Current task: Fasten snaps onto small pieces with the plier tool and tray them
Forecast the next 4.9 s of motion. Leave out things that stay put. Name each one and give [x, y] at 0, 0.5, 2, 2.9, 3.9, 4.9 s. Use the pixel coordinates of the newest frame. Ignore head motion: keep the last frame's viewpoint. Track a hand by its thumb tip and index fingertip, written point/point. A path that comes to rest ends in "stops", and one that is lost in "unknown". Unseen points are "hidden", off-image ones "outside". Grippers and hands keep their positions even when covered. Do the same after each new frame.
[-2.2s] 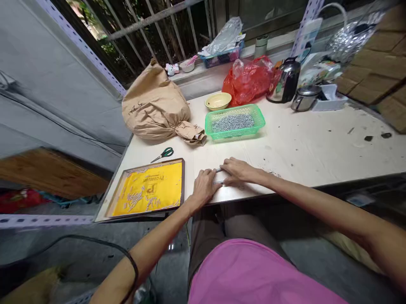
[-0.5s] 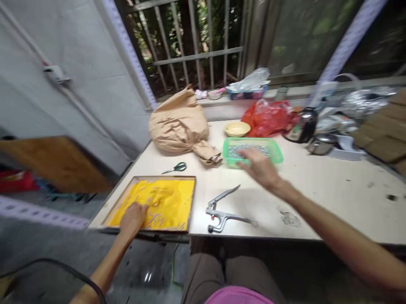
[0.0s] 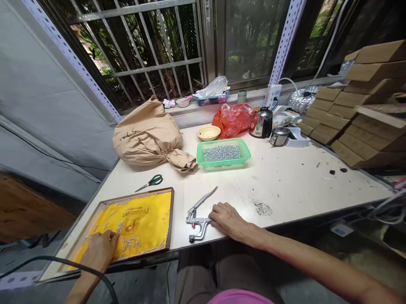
silver snap pliers: [202, 218] [201, 228] [202, 222] [203, 223] [201, 218] [215, 214]
left hand: [117, 233]/[115, 240] [112, 238]/[111, 240] [194, 229]/[190, 225] [199, 236]/[191, 235] [193, 234]/[190, 242] [197, 231]/[197, 234]
right hand: [211, 222]/[212, 221] [215, 231]/[215, 228] [216, 223]/[216, 223] [215, 224]/[216, 223] [200, 233]/[191, 232] [228, 213]/[226, 213]

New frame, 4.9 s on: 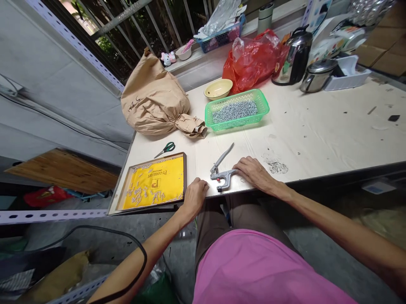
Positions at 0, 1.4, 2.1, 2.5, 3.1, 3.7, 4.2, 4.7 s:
left hand: [206, 187]/[208, 189] [221, 183]/[216, 187] [221, 185]/[217, 188] [222, 184]/[218, 188] [220, 184]/[216, 188] [223, 185]/[218, 188] [225, 184]/[218, 188] [222, 183]/[217, 184]
right hand: [235, 171]/[234, 171] [238, 167]/[231, 158] [227, 154]/[226, 149] [228, 148]/[229, 151] [230, 148]/[228, 151] [230, 149]/[229, 153] [239, 154]/[239, 160] [242, 178]/[241, 167]

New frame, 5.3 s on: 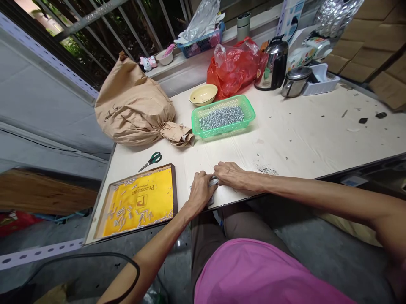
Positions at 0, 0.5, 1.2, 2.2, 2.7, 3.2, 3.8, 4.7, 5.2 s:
silver snap pliers: [214, 181] [214, 179] [207, 184] [206, 190] [209, 186] [208, 187] [209, 187] [219, 185] [212, 184]
left hand: [215, 185]/[215, 180] [217, 190]/[217, 179] [182, 221]/[187, 214] [135, 188]/[136, 190] [203, 197]/[199, 205] [207, 200]/[202, 207] [208, 201]/[202, 208] [219, 190]/[218, 184] [229, 198]/[229, 187]
right hand: [218, 182]/[218, 179] [218, 180]/[217, 175] [201, 209]/[203, 210] [217, 193]/[216, 193] [221, 189]/[221, 190] [223, 189]/[222, 192] [223, 191]/[216, 172] [225, 187]/[224, 184] [224, 176]/[225, 175]

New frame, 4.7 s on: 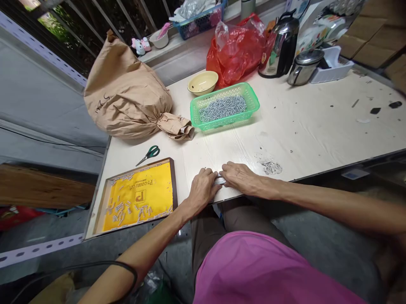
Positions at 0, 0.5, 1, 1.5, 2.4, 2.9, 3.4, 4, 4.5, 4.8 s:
silver snap pliers: [219, 179] [211, 178] [214, 177] [217, 188] [217, 188] [217, 188] [217, 188] [213, 181] stops
left hand: [219, 185]/[219, 178] [230, 192]/[230, 181] [232, 226]/[235, 217] [139, 181]/[143, 177] [93, 217]/[99, 215] [101, 214]/[101, 211] [149, 193]/[153, 196] [199, 192]/[201, 193] [203, 191]/[205, 193] [210, 190]/[208, 194]
right hand: [225, 181]/[225, 179] [224, 171]/[226, 169] [202, 200]/[205, 201] [195, 119]/[193, 116] [171, 175]/[169, 158] [172, 175]/[170, 158] [200, 175]/[197, 161] [231, 184]/[229, 186] [236, 181]/[232, 182] [237, 180]/[232, 182]

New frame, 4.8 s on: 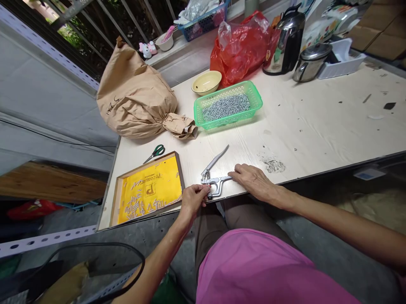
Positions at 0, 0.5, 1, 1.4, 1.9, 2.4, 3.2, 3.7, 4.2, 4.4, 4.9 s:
silver snap pliers: [216, 177] [215, 178] [215, 179] [215, 178] [223, 174] [227, 172] [214, 178] [209, 177] [209, 185] [211, 182] [213, 181]
left hand: [213, 187]/[211, 191] [213, 190]/[210, 195] [213, 191]/[210, 196] [214, 191]/[210, 198] [225, 184]/[225, 167] [228, 176]/[226, 173] [240, 190]/[239, 178] [171, 184]/[175, 180] [173, 178]/[176, 179] [172, 182]/[176, 184] [192, 187]/[192, 187]
right hand: [240, 178]/[234, 180] [240, 178]/[235, 181] [229, 185]/[215, 159] [227, 182]/[224, 166] [232, 183]/[226, 166] [232, 173]/[234, 171] [222, 157]/[224, 157] [198, 194]/[200, 194] [204, 134]/[203, 135] [225, 180]/[227, 180] [231, 185]/[232, 187]

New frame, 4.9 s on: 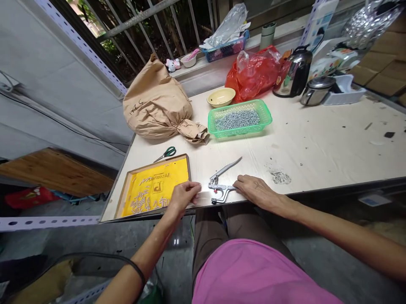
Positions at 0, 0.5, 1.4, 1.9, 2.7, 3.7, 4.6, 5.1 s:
silver snap pliers: [222, 184] [223, 184] [224, 183] [223, 184] [224, 184] [231, 178] [218, 184] [223, 175]
left hand: [202, 187]/[201, 188] [218, 193]/[214, 197] [219, 195]/[213, 200] [218, 195]/[213, 200] [219, 194]/[213, 200] [233, 182]/[230, 179] [187, 182]/[189, 184] [182, 183]/[185, 184]
right hand: [238, 190]/[239, 192] [241, 188]/[239, 191] [242, 189]/[240, 191] [241, 189]/[240, 192] [238, 191]/[235, 173] [237, 179]/[239, 181] [234, 187]/[230, 185] [239, 175]/[235, 176]

